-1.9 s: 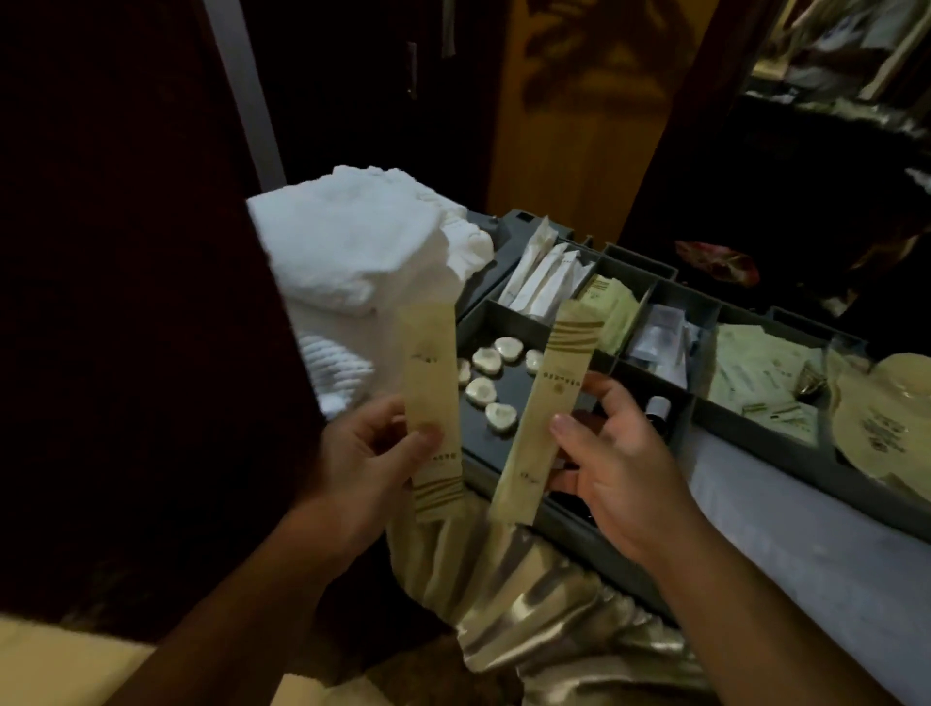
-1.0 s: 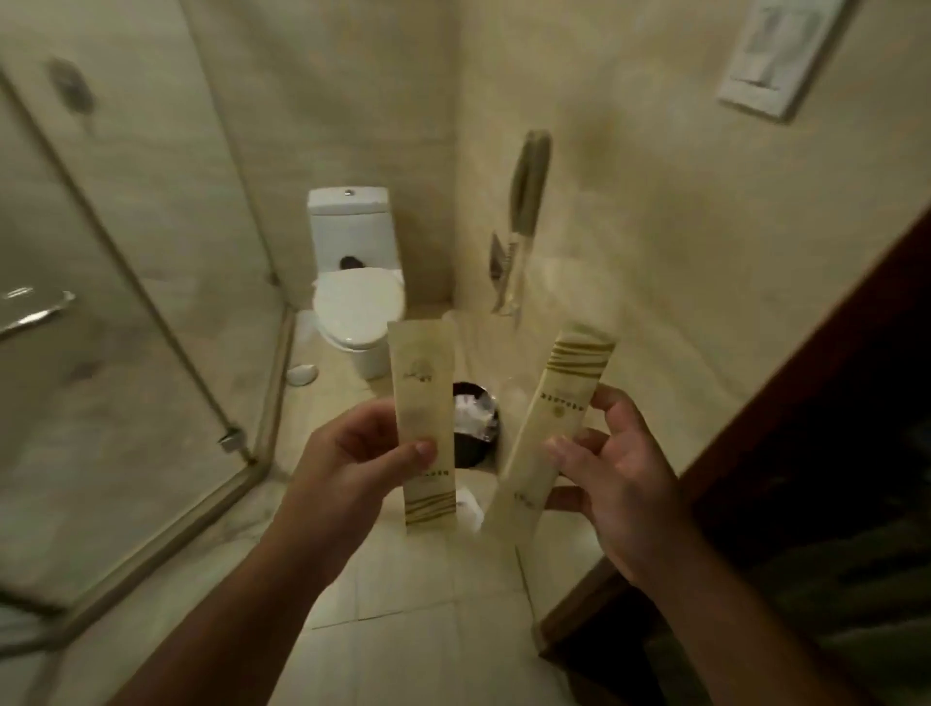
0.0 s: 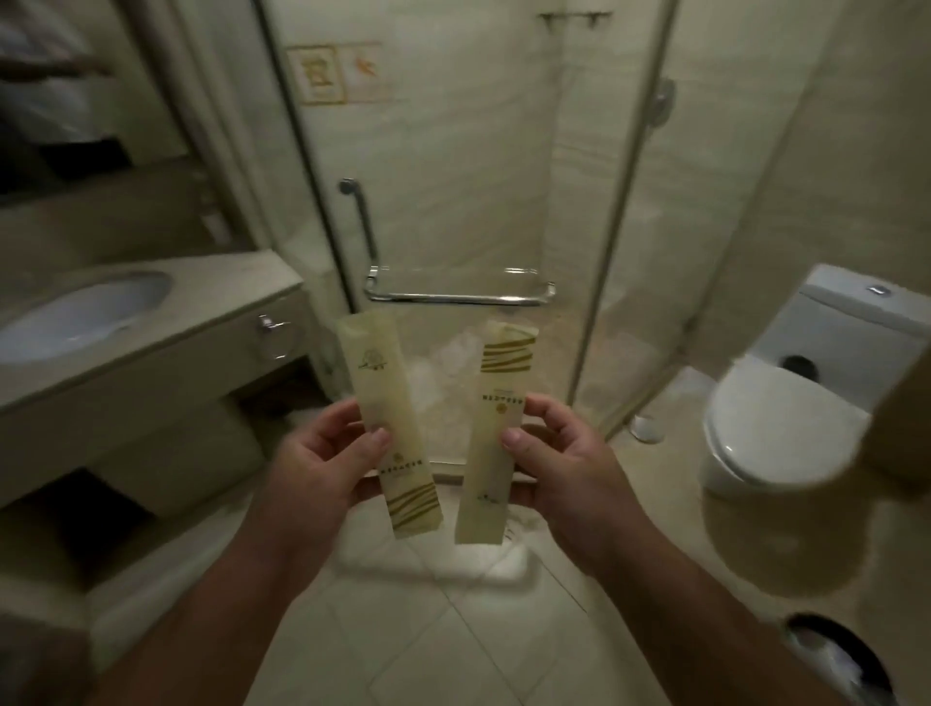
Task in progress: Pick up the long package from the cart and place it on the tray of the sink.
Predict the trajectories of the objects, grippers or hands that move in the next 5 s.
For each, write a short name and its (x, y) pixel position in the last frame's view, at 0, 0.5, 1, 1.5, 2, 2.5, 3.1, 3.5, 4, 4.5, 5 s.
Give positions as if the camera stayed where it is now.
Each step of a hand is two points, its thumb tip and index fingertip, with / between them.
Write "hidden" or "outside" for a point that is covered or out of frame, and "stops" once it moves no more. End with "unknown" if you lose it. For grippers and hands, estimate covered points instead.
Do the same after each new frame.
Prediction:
long yellow package: (390, 424) (76, 367) outside outside outside outside outside outside outside outside outside
long yellow package: (495, 434) (184, 329) (4, 318) outside outside outside outside outside outside outside outside
left hand: (380, 439)/(389, 405) (38, 377)/(43, 348) outside outside outside outside outside outside outside outside outside
right hand: (511, 432)/(503, 405) (206, 346)/(182, 307) (17, 311)/outside outside outside outside outside outside outside outside outside

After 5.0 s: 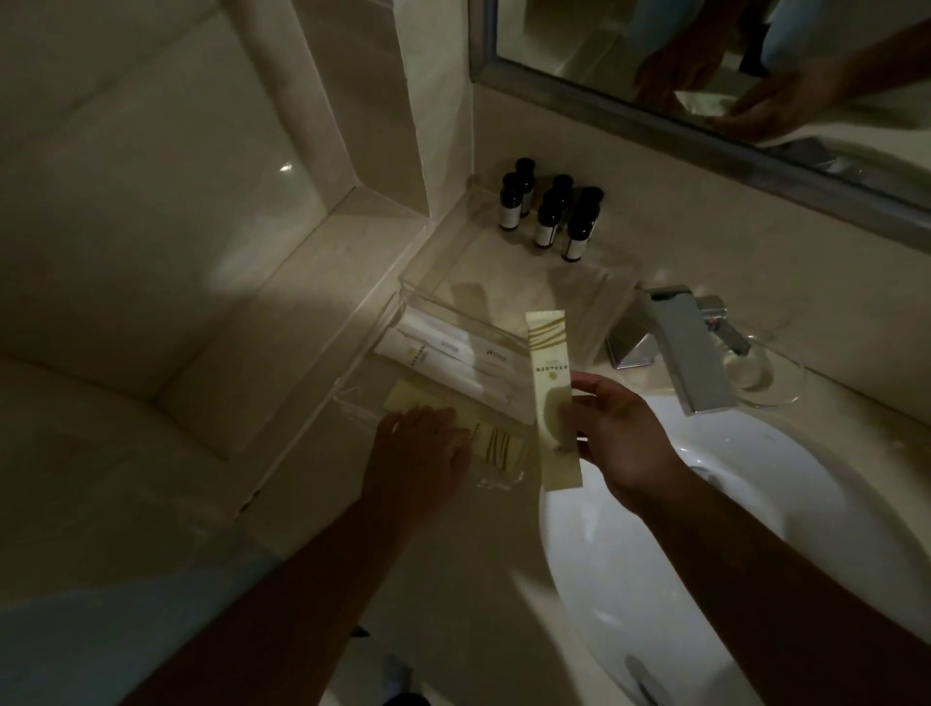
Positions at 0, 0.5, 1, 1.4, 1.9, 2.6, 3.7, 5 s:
long yellow package: (553, 399) (476, 385) (455, 414) (471, 422) (471, 422) (471, 422) hidden hidden
left hand: (463, 446)/(458, 447) (435, 454)/(436, 441) (408, 456)/(409, 433) (409, 436)/(406, 410) (428, 386)/(440, 287) unknown
right hand: (560, 408)/(552, 379) (502, 388)/(479, 365) (496, 418)/(501, 427) (498, 414)/(507, 392) (680, 451)/(779, 371) unknown

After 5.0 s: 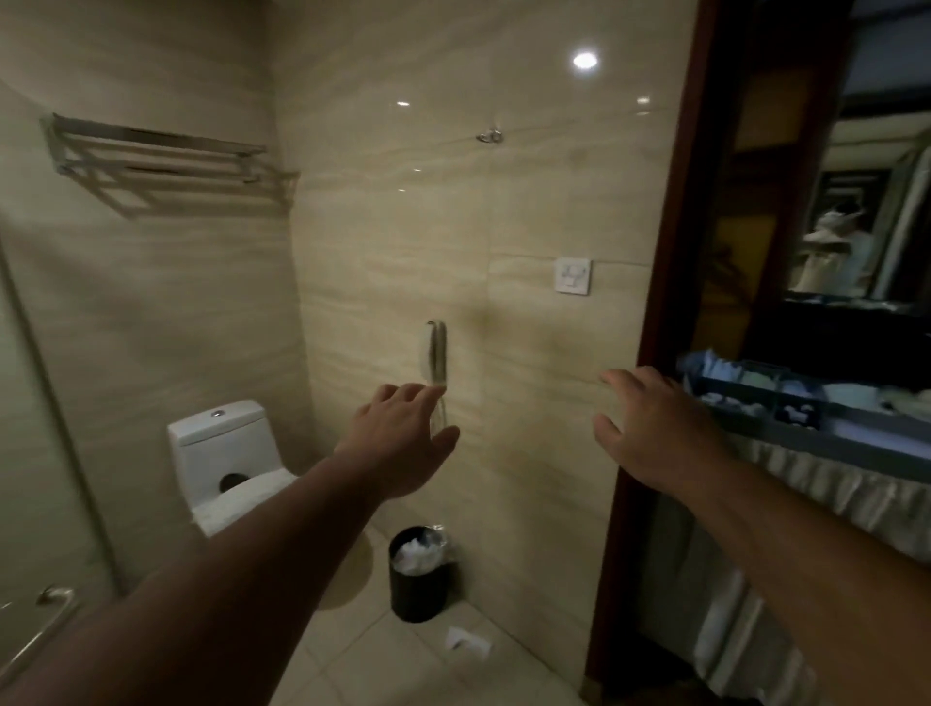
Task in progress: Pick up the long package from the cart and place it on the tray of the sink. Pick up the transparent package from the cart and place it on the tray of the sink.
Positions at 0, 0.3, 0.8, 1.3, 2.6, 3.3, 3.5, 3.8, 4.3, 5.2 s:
left hand: (462, 424)/(447, 375) (566, 422)/(551, 379) (637, 400)/(635, 366) (672, 398)/(675, 367) (784, 373)/(780, 356) (799, 372)/(792, 360) (793, 363)/(785, 353) (781, 377)/(772, 368) (780, 378)/(771, 371) (769, 376)/(768, 374)
right hand: (591, 411)/(603, 370) (700, 429)/(709, 397) (760, 412)/(785, 384) (757, 417)/(795, 376) (877, 384)/(887, 373) (878, 385)/(897, 369) (871, 372)/(882, 359) (849, 379)/(853, 374) (843, 382)/(852, 379) (808, 380)/(813, 391)

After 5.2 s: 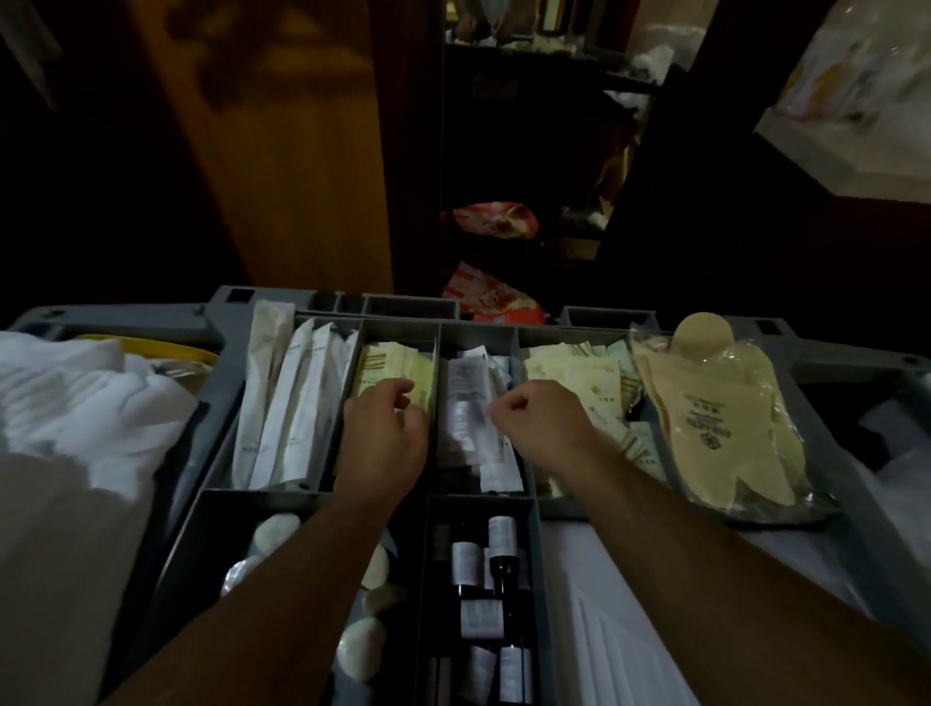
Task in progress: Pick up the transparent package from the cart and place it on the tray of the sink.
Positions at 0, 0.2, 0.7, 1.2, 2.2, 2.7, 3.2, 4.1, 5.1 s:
transparent razor package: (467, 409) (465, 406) (505, 380) (561, 407) (588, 427) (585, 425) (586, 429) (549, 415) (318, 578)
transparent package with white tube: hidden hidden hidden hidden (479, 439) (470, 413) (478, 409) (376, 395) outside
left hand: (408, 402)/(408, 379) (407, 403)/(406, 378) (411, 402)/(408, 378) (456, 405)/(453, 388) (481, 441)/(459, 429) (474, 419)/(466, 420) (466, 408)/(459, 410) (365, 390)/(367, 375) outside/(96, 683)
right hand: (495, 401)/(507, 429) (452, 420)/(493, 435) (502, 398)/(519, 412) (550, 428)/(551, 394) (581, 426)/(573, 416) (577, 424)/(570, 413) (579, 427)/(572, 415) (547, 405)/(536, 397) (309, 617)/(291, 575)

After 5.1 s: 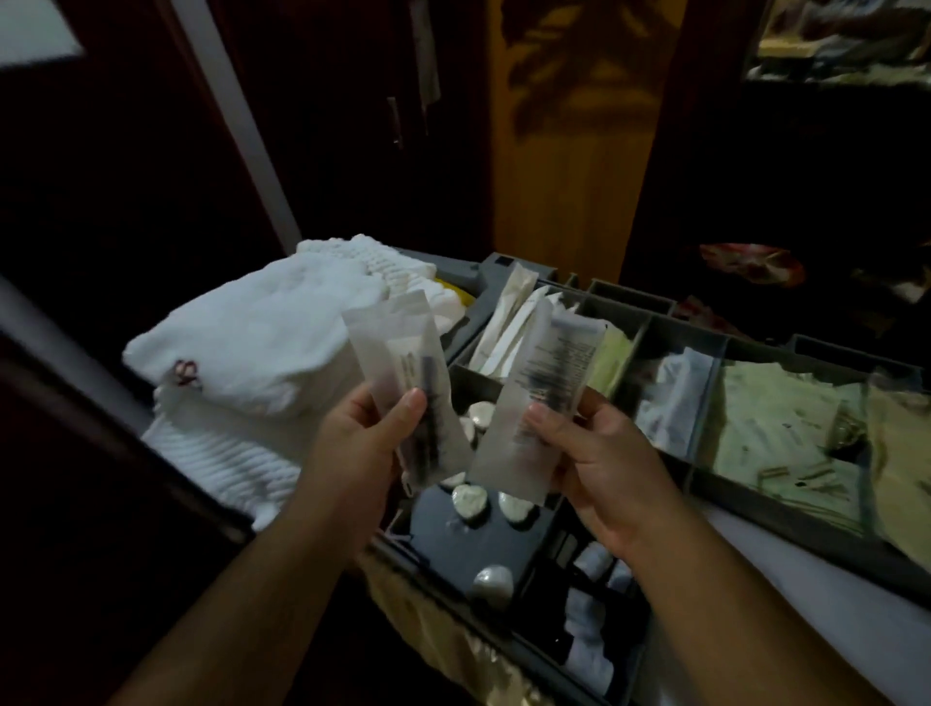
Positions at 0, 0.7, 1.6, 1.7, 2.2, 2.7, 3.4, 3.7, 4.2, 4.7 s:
transparent razor package: (537, 400) outside hidden hidden hidden hidden hidden hidden hidden hidden
transparent package with white tube: (409, 390) outside hidden hidden hidden hidden hidden hidden hidden hidden
left hand: (420, 398)/(432, 388) outside unknown
right hand: (528, 413)/(524, 389) outside unknown

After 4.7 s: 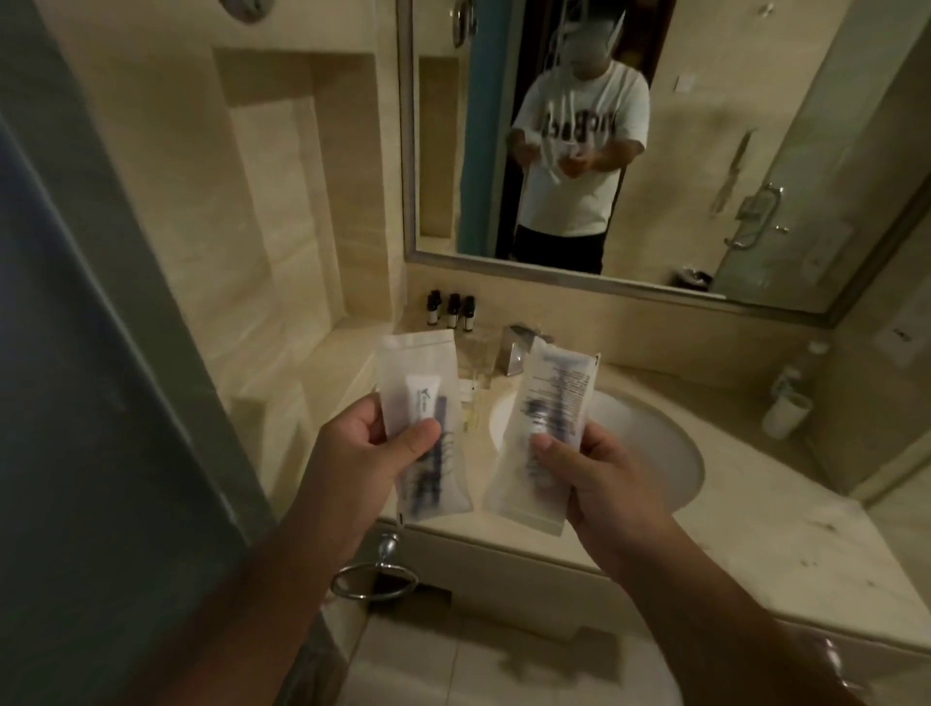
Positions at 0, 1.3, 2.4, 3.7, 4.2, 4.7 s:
transparent razor package: (543, 435) (508, 412) (489, 415) (453, 428) (453, 428) hidden
transparent package with white tube: (425, 425) (422, 384) (438, 365) (439, 363) hidden hidden
left hand: (430, 429)/(424, 409) (426, 384)/(427, 389) (449, 366)/(453, 383) (440, 370)/(438, 391) (502, 339)/(491, 354) (613, 272)/(610, 266)
right hand: (543, 440)/(531, 420) (504, 380)/(495, 378) (487, 382)/(478, 373) (496, 366)/(498, 364) (554, 363)/(559, 361) (752, 308)/(772, 298)

